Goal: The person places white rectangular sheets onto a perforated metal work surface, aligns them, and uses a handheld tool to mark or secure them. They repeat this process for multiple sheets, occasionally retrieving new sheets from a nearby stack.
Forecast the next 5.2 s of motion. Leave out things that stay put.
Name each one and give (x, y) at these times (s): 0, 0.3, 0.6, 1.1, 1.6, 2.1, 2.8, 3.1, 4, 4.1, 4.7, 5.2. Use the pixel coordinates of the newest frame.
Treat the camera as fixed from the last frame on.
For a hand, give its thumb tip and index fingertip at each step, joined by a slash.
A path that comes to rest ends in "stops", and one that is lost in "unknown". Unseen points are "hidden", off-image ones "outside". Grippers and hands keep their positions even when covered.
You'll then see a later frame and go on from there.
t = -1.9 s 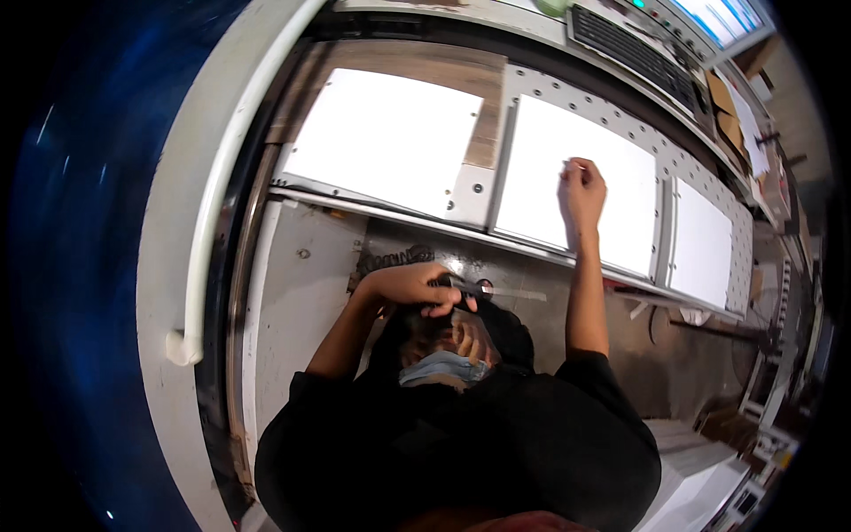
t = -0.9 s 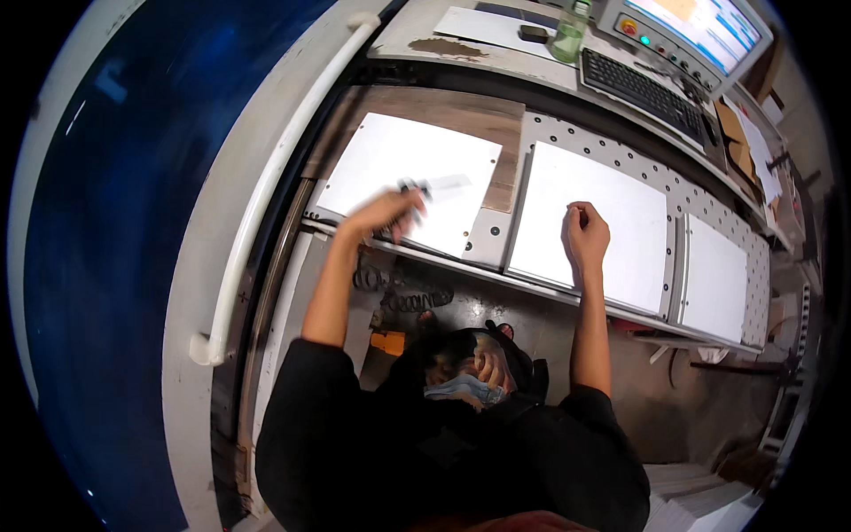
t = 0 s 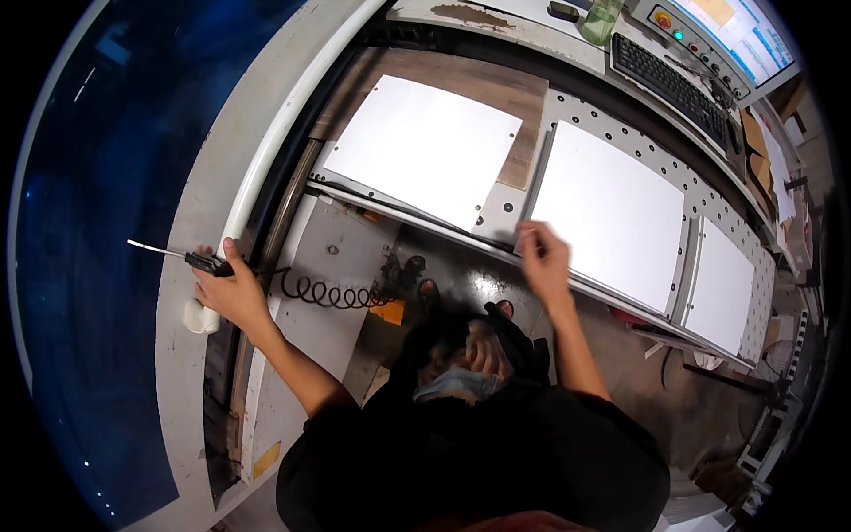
white panel with drilled holes: (424, 150) (424, 150) (435, 141) (495, 162) (651, 241) (710, 286) (724, 291) stops
plain white panel: (612, 217) (612, 217) (612, 217) (612, 217) (612, 217) (612, 217) (607, 219) (609, 215) (435, 110) (408, 98) (389, 74) (372, 75)
brown wooden board: (459, 77) (459, 77) (459, 77) (459, 77) (459, 77) (459, 77) (450, 96) (429, 93) (430, 51) (417, 47) (439, 104) (426, 95)
left hand: (229, 241)/(196, 255) (312, 221)/(280, 201) (361, 153)/(345, 134) (393, 186)/(379, 175) (549, 262)/(551, 239) (505, 223)/(503, 204) (428, 150)/(391, 127) (420, 134)/(383, 114) (338, 109)/(324, 106) (336, 132)/(316, 135) (391, 115)/(350, 111) (359, 109)/(328, 106)
right hand: (524, 232)/(521, 228) (463, 259)/(480, 222) (439, 236)/(468, 206) (518, 244)/(529, 231) (611, 275)/(635, 263) (663, 284)/(685, 272) (663, 279)/(676, 268) (652, 268)/(671, 260) (482, 154)/(493, 139) (443, 160)/(454, 139) (429, 198)/(438, 173) (425, 204)/(435, 175)

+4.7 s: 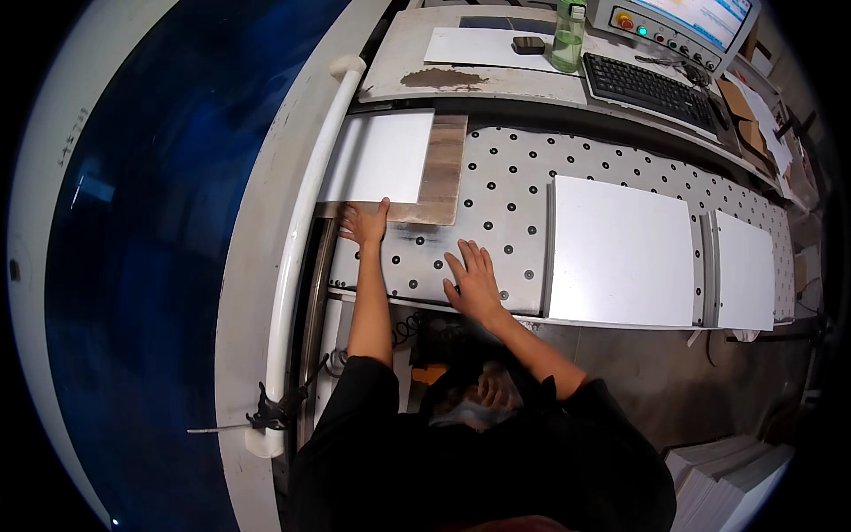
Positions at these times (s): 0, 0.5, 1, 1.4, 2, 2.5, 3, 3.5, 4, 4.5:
plain white panel: (375, 157) (358, 160) (365, 159) (365, 164) (362, 160) (364, 160) (361, 182) (378, 178) stops
brown wooden board: (432, 180) (417, 172) (422, 167) (416, 168) (421, 160) (421, 160) (414, 196) (429, 193) stops
left hand: (388, 200)/(347, 203) (355, 200)/(324, 201) (359, 200)/(329, 204) (356, 205)/(325, 211) (365, 197)/(344, 209) (363, 200)/(332, 206) (353, 195)/(320, 197) (371, 244)/(352, 225) (463, 472)/(458, 472) (495, 426)/(491, 421)
right hand: (448, 281)/(450, 255) (446, 287)/(448, 257) (453, 233)/(454, 204) (449, 233)/(447, 206) (389, 219)/(386, 184) (385, 217)/(383, 187) (426, 303)/(418, 282) (573, 459)/(575, 454) (597, 445)/(596, 442) (612, 429)/(608, 429)

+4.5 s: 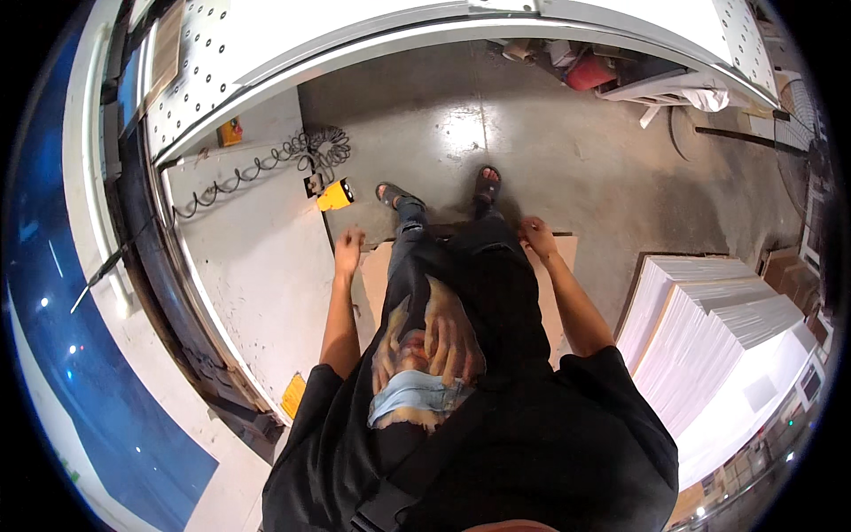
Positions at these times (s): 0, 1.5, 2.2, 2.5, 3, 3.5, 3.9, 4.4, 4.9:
black air blow gun: (104, 270) (104, 270) (93, 263) (80, 235) (220, 112) (178, 170) (178, 128) (141, 68) (256, 16)
left hand: (359, 231)/(359, 227) (320, 203)/(321, 197) (105, 247)/(103, 264) (97, 219)/(84, 225) (226, 119)/(243, 116) (187, 181)/(211, 184) (181, 128)/(206, 138) (150, 77)/(181, 62) (214, 61)/(214, 19)
right hand: (522, 219)/(518, 220) (445, 163)/(440, 165) (427, 128)/(426, 132) (433, 139)/(431, 143) (448, 144)/(446, 147) (400, 6)/(401, 1) (296, 47)/(296, 43) (209, 85)/(206, 41) (242, 48)/(263, 4)

